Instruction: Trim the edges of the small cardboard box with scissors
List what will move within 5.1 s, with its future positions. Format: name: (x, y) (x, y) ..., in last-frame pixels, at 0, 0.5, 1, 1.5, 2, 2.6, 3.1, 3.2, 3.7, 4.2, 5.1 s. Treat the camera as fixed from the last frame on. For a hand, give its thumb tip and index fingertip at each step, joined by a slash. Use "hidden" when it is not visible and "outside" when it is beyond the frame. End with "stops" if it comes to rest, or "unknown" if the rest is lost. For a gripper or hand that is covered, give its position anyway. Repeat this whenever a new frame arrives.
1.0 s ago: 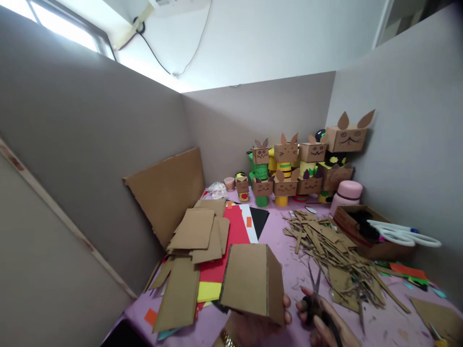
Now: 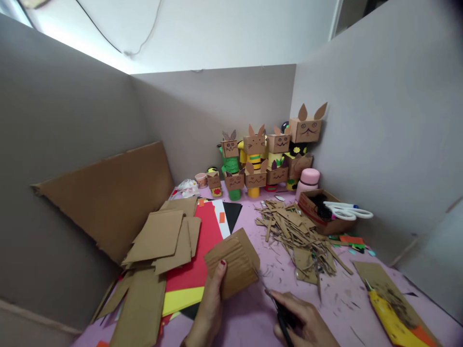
small cardboard box: (233, 263) (239, 266) (241, 267) (245, 268) (249, 271) (248, 270) (245, 270) (245, 270) (246, 271) (246, 269) (264, 278)
black-handled scissors: (278, 307) (280, 306) (280, 306) (285, 310) (288, 307) (286, 304) (285, 307) (286, 307) (286, 308) (287, 300) (293, 302)
left hand: (222, 259)/(222, 250) (230, 259)/(231, 251) (233, 261)/(234, 253) (235, 263)/(235, 254) (241, 266)/(236, 256) (239, 265)/(239, 256) (231, 269)/(234, 260) (233, 269)/(234, 261) (234, 270)/(237, 260) (245, 284)/(238, 261) (262, 292)/(255, 265)
right hand: (274, 330)/(262, 294) (279, 328)/(267, 298) (282, 326)/(271, 304) (284, 323)/(276, 308) (283, 322)/(279, 304) (282, 320)/(277, 295) (288, 334)/(281, 314) (286, 334)/(281, 314) (285, 329)/(279, 309) (286, 328)/(284, 293) (292, 326)/(289, 296)

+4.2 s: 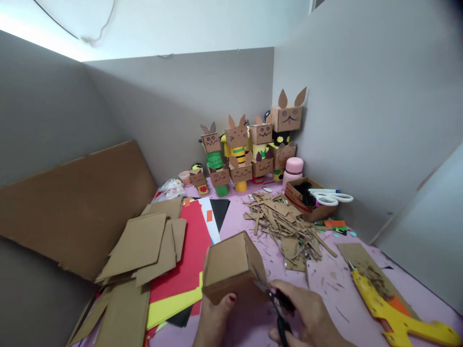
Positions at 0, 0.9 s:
small cardboard box: (233, 270) (250, 278)
left hand: (230, 287)/(224, 262) (247, 295)/(242, 264)

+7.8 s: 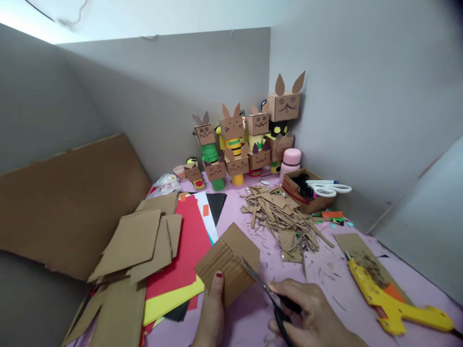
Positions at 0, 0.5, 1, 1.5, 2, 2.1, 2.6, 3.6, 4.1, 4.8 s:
right hand: (275, 318)/(266, 296) (274, 317)/(269, 298) (273, 320)/(267, 296) (274, 313)/(269, 291) (271, 311)/(267, 292) (270, 314)/(265, 287) (273, 320)/(267, 285) (267, 315)/(268, 288) (271, 319)/(270, 293) (270, 312)/(270, 293)

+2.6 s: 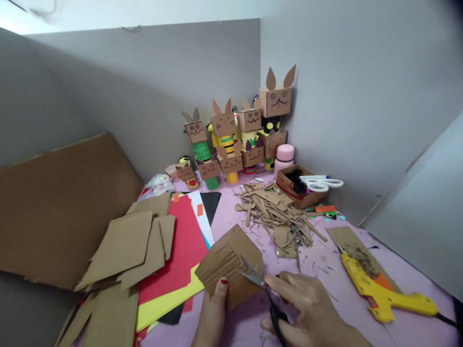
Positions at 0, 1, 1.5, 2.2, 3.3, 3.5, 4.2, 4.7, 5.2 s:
small cardboard box: (230, 265) (230, 265) (230, 265) (230, 265) (223, 292) (202, 307) (214, 275) (212, 257) (213, 260)
black-handled scissors: (268, 291) (266, 292) (269, 292) (268, 293) (272, 263) (269, 268) (271, 266) (266, 276) (257, 287)
right hand: (268, 319)/(261, 284) (261, 315)/(262, 288) (266, 318)/(265, 292) (264, 313)/(265, 292) (274, 258)/(261, 261) (270, 267)/(259, 268) (278, 268)/(262, 258) (260, 294)/(252, 266) (262, 317)/(247, 277)

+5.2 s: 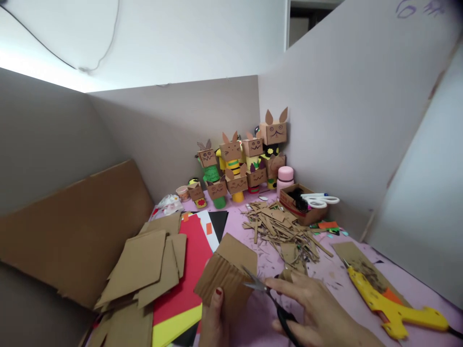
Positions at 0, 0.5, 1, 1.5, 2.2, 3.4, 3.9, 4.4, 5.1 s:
small cardboard box: (227, 275) (230, 273) (232, 274) (233, 274) (234, 274) (237, 276) (239, 278) (242, 278) (247, 280)
black-handled scissors: (271, 297) (272, 299) (273, 302) (275, 302) (275, 303) (274, 296) (274, 294) (280, 293) (271, 288)
left hand: (216, 284)/(218, 271) (223, 283)/(215, 267) (223, 283)/(220, 267) (225, 281)/(220, 267) (226, 279)/(224, 267) (229, 282)/(222, 267) (230, 285)/(224, 269) (232, 287)/(221, 265) (244, 291)/(229, 267)
right hand: (278, 325)/(261, 287) (278, 334)/(263, 298) (274, 335)/(270, 310) (273, 334)/(279, 320) (272, 330)/(275, 312) (270, 316)/(274, 304) (271, 313)/(273, 298) (280, 318)/(273, 277) (272, 308)/(264, 283)

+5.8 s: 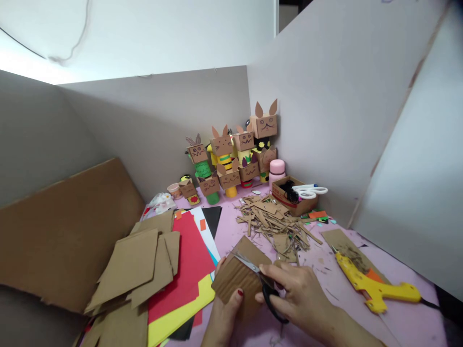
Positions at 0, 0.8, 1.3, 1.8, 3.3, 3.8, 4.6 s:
black-handled scissors: (262, 278) (261, 277) (260, 274) (266, 281) (273, 291) (272, 289) (276, 294)
left hand: (238, 285)/(230, 263) (238, 287)/(231, 264) (237, 286)/(224, 262) (236, 285)/(229, 262) (229, 281)/(224, 265) (228, 281)/(224, 266) (225, 279)/(225, 265)
right hand: (261, 295)/(260, 280) (260, 294)/(264, 285) (260, 289)/(259, 280) (261, 301)/(261, 282) (269, 314)/(277, 306) (269, 313)/(277, 305) (291, 313)/(272, 294)

